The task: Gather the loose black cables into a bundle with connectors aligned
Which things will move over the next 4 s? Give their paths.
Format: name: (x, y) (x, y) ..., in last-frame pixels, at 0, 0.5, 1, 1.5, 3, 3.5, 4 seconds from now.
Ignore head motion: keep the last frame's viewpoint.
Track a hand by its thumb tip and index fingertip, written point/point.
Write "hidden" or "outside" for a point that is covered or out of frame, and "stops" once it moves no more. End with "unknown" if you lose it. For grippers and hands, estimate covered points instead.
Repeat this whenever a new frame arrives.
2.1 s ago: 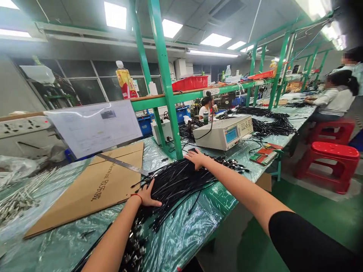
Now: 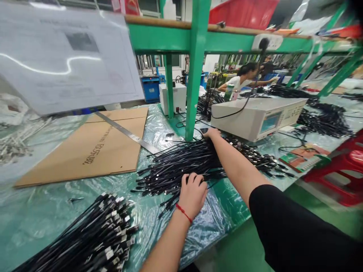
smaller bundle of black USB cables: (77, 243) (77, 243) (77, 243) (77, 243) (77, 243) (77, 243) outside
black smartphone: (205, 131) (205, 124) (206, 123) (208, 122) (205, 130) hidden hidden
left hand: (207, 189)/(206, 188) (205, 189)/(207, 188) (204, 191)/(206, 190) (204, 191)/(206, 190) (210, 226)/(213, 220) outside/(68, 260) outside/(55, 247)
right hand: (203, 131)/(206, 129) (205, 128)/(210, 124) (205, 125)/(210, 119) (205, 125)/(210, 121) (203, 127)/(206, 127) unknown

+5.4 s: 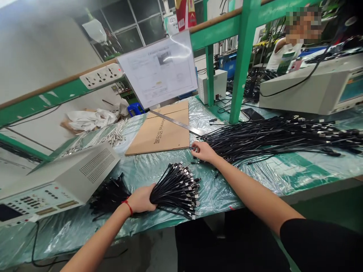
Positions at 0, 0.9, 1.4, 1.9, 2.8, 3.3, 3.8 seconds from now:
right hand: (190, 151)/(191, 147) (191, 151)/(191, 148) (191, 152)/(192, 149) (192, 150)/(194, 148) (194, 155)/(192, 154) (184, 222)/(186, 219) (168, 233)/(172, 228)

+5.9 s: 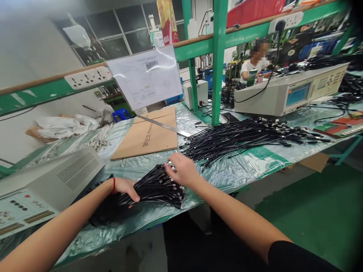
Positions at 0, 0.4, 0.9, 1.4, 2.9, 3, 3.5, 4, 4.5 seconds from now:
smaller bundle of black USB cables: (139, 193) (140, 183) (133, 187) stops
metal nail clipper: (171, 165) (173, 158) (175, 151) (177, 144) (176, 152) (176, 152) (173, 157) stops
left hand: (142, 198)/(141, 199) (145, 190)/(147, 184) (164, 228)/(167, 205) (159, 196)/(163, 185) (169, 157)/(170, 157) (168, 158)/(169, 158) (168, 163)/(170, 162) stops
right hand: (167, 170)/(169, 163) (189, 165)/(190, 161) (186, 163)/(188, 160) (172, 147)/(175, 146) (174, 156)/(174, 150) (174, 157)/(174, 150) (174, 163)/(170, 155) stops

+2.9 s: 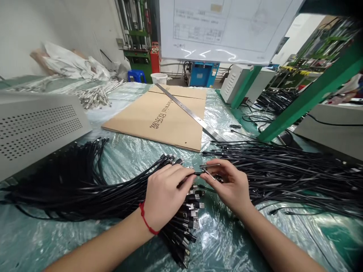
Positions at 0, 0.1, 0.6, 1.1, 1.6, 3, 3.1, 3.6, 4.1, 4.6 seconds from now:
metal nail clipper: (210, 170) (209, 171) (204, 180) (201, 182) (201, 182) (201, 184) (201, 184) (200, 184) (205, 169) (200, 170)
single black USB cable: (194, 175) (194, 175) (194, 182) (192, 183) (192, 183) (193, 183) (193, 184) (193, 183) (195, 183) (190, 181)
left hand: (194, 176)/(195, 175) (192, 177)/(194, 176) (188, 183)/(192, 184) (188, 184)/(191, 185) (188, 184)/(191, 185) (190, 183)/(191, 183) (190, 183)/(191, 183) (189, 184)/(190, 184) (190, 185)/(192, 183) (193, 186)/(192, 180)
right hand: (202, 175)/(208, 164) (202, 176)/(207, 165) (200, 190)/(201, 176) (198, 191)/(198, 178) (198, 187)/(198, 181) (197, 192)/(198, 180) (197, 192)/(197, 181) (195, 191)/(195, 182) (202, 174)/(204, 167) (196, 178)/(200, 168)

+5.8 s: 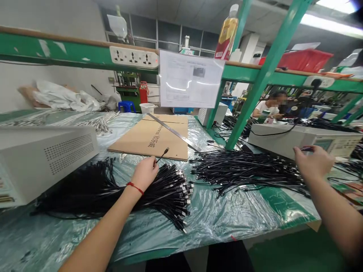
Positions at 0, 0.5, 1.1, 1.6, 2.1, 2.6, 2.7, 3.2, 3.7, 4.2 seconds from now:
metal nail clipper: (305, 150) (194, 164) (196, 178) (199, 180) (196, 183) (195, 183) (195, 183) (192, 175) (197, 184) (196, 184)
single black USB cable: (163, 154) (194, 181) (188, 183) (189, 181) (189, 183) stops
left hand: (160, 164)/(158, 165) (188, 182)/(189, 181) (189, 184)/(187, 183) (187, 184)/(188, 182) (188, 185)/(188, 183) (188, 185)/(188, 185) (188, 185)/(188, 185) (189, 187)/(191, 183) (189, 187)/(188, 184) (188, 187)/(188, 186)
right hand: (302, 133)/(298, 139) (195, 163)/(194, 164) (191, 181)/(193, 173) (193, 187)/(195, 176) (193, 190)/(194, 179) (192, 189)/(192, 181) (192, 188)/(193, 181) (191, 179)/(191, 176) (194, 190)/(194, 179) (193, 190)/(192, 180)

